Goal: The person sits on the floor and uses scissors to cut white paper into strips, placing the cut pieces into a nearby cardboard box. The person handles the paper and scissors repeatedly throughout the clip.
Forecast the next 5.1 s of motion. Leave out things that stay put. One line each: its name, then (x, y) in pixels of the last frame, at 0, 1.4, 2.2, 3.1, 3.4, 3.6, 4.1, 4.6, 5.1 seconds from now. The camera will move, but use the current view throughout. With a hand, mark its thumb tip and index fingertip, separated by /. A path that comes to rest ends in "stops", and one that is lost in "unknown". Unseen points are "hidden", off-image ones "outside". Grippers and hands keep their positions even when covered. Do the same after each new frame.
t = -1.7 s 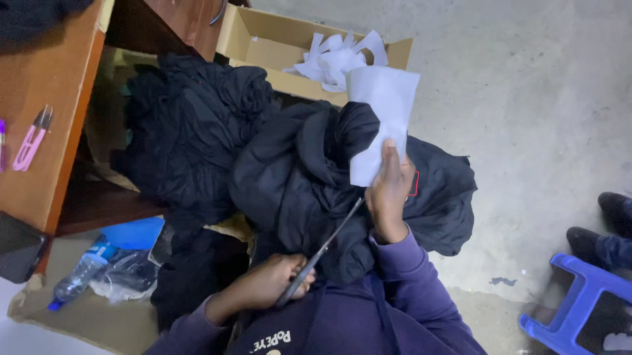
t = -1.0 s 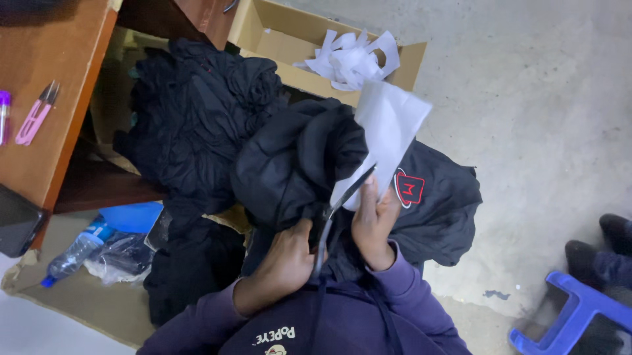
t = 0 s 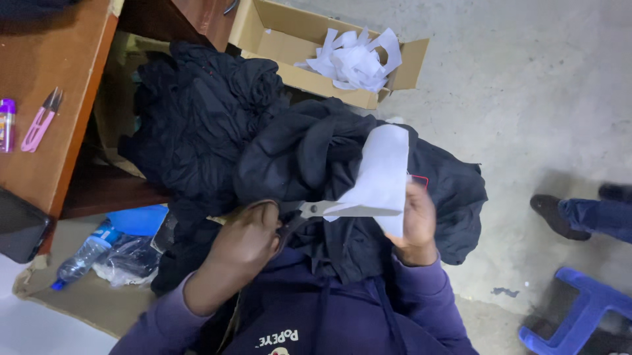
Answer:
large black-handled scissors: (314, 209) (322, 227) (319, 220) (313, 244) (319, 245) (317, 244) (324, 232) (322, 235) (311, 243)
black embroidered shirt: (306, 173) (305, 173) (302, 170) (322, 173) (321, 174) (323, 173) (311, 172) (316, 172) (321, 173)
white backing paper: (380, 179) (380, 198) (366, 206) (410, 204) (406, 199) (411, 199) (373, 205) (395, 226) (417, 221)
left hand: (277, 236)/(272, 225) (294, 263)/(297, 232) (300, 264)/(287, 256) (282, 275)/(284, 256) (299, 276)/(296, 262) (294, 279)/(293, 266) (305, 271)/(301, 259) (279, 262)/(282, 254) (280, 276)/(284, 252)
right hand: (394, 197)/(386, 188) (355, 229)/(353, 225) (345, 224)/(346, 228) (401, 217)/(397, 226) (406, 212)/(405, 225) (408, 214)/(405, 214) (365, 226)/(360, 221) (406, 214)/(393, 205) (411, 225)/(404, 232)

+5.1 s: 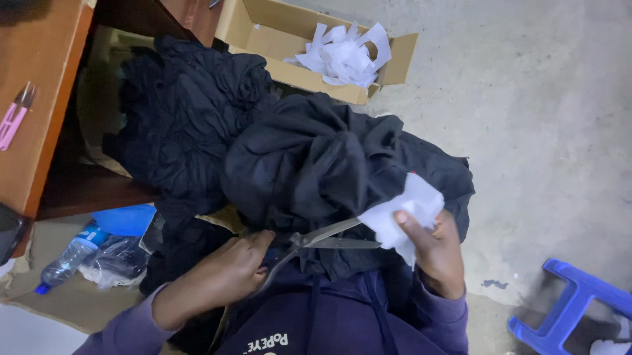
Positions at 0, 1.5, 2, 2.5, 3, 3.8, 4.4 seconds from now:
large black-handled scissors: (300, 242) (315, 230) (310, 221) (316, 142) (116, 304) (242, 148) (262, 129)
black embroidered shirt: (306, 170) (305, 171) (303, 171) (311, 191) (184, 298) (179, 265) (179, 265)
black embroidered shirt: (436, 177) (436, 177) (436, 177) (436, 177) (436, 177) (436, 177) (316, 84)
white backing paper: (405, 215) (352, 225) (328, 219) (358, 206) (360, 202) (353, 31) hidden
left hand: (269, 276)/(273, 251) (287, 274)/(289, 244) (287, 269)/(280, 264) (329, 163)/(326, 142) (109, 344)/(102, 342) (260, 188)/(259, 184) (280, 167)/(277, 167)
right hand: (399, 219)/(393, 227) (337, 241)/(333, 231) (337, 238)/(315, 220) (352, 206)/(353, 197) (352, 198)/(351, 193) (348, 27)/(353, 20) (342, 77)/(346, 83)

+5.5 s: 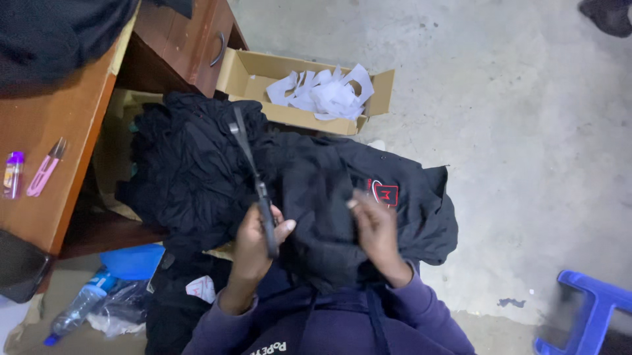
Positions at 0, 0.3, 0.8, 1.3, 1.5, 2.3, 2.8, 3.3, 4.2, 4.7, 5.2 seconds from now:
large black-handled scissors: (262, 189) (257, 191) (308, 208) (230, 148) (233, 162) (291, 191) (261, 168) (311, 194) (296, 268) (328, 236) (330, 236)
black embroidered shirt: (316, 217) (292, 217) (302, 223) (316, 219) (306, 205) (293, 184) (303, 205) (288, 197) (298, 199) (292, 189) (293, 187)
white backing paper: hidden (316, 205) (324, 187) (332, 167) (338, 160) (341, 198) (328, 183) (339, 180) (365, 158) (367, 164) (371, 170)
left hand: (294, 228)/(280, 219) (295, 231)/(291, 222) (312, 277)/(333, 247) (264, 184)/(252, 174) (285, 202)/(270, 194) (325, 228)/(315, 205) (289, 213)/(281, 199) (337, 236)/(334, 219) (286, 311)/(279, 308) (325, 277)/(315, 273) (329, 272)/(316, 263)
right hand: (354, 212)/(351, 205) (285, 253)/(285, 257) (304, 230)/(298, 197) (371, 191)/(370, 194) (338, 186)/(341, 181) (350, 247)/(391, 218) (354, 204)/(354, 207) (342, 220)/(347, 211) (369, 184)/(357, 179) (359, 205)/(349, 194) (362, 214)/(351, 212)

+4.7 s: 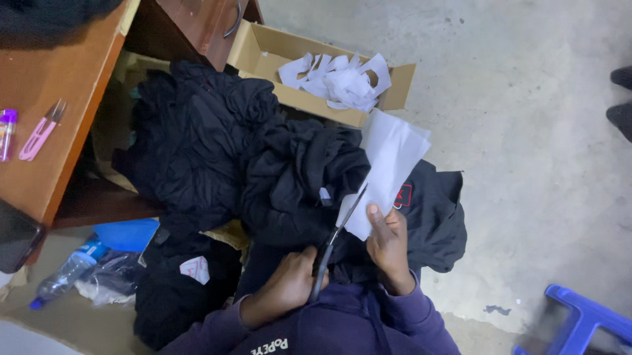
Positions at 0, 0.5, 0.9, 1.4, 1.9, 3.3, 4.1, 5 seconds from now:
large black-handled scissors: (334, 237) (336, 237) (333, 242) (326, 236) (329, 226) (320, 248) (306, 244) (301, 260)
white backing paper: (385, 170) (389, 176) (383, 173) (365, 190) (355, 205) (370, 224) (367, 227) (394, 206)
left hand: (327, 279)/(316, 274) (331, 275)/(318, 264) (326, 285)/(317, 276) (323, 269)/(314, 258) (328, 268)/(324, 241) (309, 288)/(298, 272) (263, 267)/(264, 257) (269, 301)/(271, 283)
right hand: (373, 211)/(362, 199) (374, 221)/(362, 217) (374, 215)/(369, 223) (352, 231)/(346, 237) (348, 236)/(341, 240) (361, 246)/(359, 242) (381, 247)/(378, 207) (390, 213)/(388, 208)

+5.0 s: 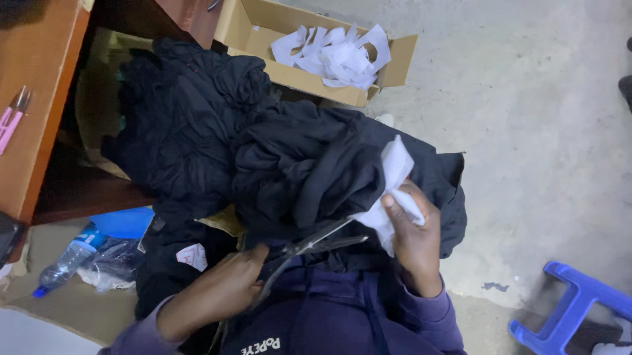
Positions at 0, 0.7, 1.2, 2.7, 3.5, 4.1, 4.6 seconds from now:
large black-handled scissors: (295, 249) (298, 243) (304, 240) (300, 248) (305, 250) (297, 239) (272, 269)
black embroidered shirt: (306, 173) (278, 176) (283, 177) (264, 186) (264, 183) (271, 180) (279, 190)
white backing paper: (391, 195) (361, 213) (354, 225) (354, 217) (344, 233) (336, 239) (347, 251)
left hand: (264, 292)/(265, 274) (265, 287)/(266, 273) (282, 278)/(276, 268) (276, 301)/(269, 281) (290, 292)/(283, 269) (271, 282)/(277, 264) (231, 307)/(244, 291)
right hand: (386, 202)/(385, 196) (347, 229)/(345, 223) (340, 243)/(340, 236) (352, 224)/(351, 224) (339, 244)/(340, 235) (333, 239)/(342, 240) (348, 233)/(336, 240)

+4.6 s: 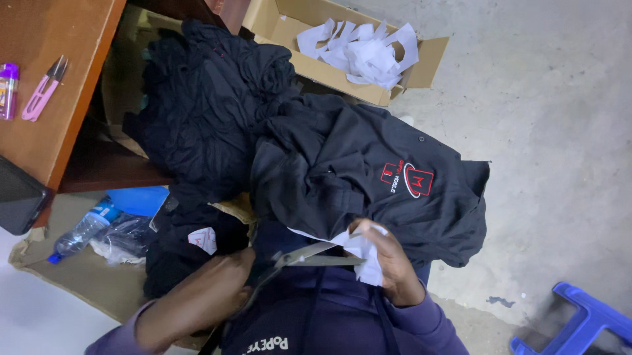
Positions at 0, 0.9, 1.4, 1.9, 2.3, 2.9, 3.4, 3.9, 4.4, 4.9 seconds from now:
large black-handled scissors: (284, 260) (311, 231) (309, 153) (313, 167) (317, 180) (343, 195) (260, 124) (319, 147) (319, 152) (309, 145)
black embroidered shirt: (306, 182) (308, 193) (318, 178) (241, 196) (175, 211) stops
black embroidered shirt: (410, 187) (410, 187) (410, 187) (382, 182) (330, 180) (333, 195) (343, 185) (343, 197) (350, 201) (376, 203)
white backing paper: (361, 250) (368, 242) (419, 229) (484, 199) (337, 258) (380, 210) (413, 173) (434, 215) (420, 240) (417, 232)
white backing paper: hidden hidden hidden hidden (359, 199) (374, 250) (372, 146) (409, 150) (371, 179) (364, 167)
left hand: (242, 293)/(255, 279) (292, 272)/(285, 267) (294, 197)/(293, 174) unknown
right hand: (365, 233)/(351, 238) (352, 241)/(350, 237) (409, 216)/(407, 215) (461, 193)/(485, 211) (327, 255)/(330, 252) (373, 216)/(367, 203) (401, 176)/(407, 168) (445, 181)/(441, 194) (407, 228)/(417, 222) (399, 219)/(397, 205)

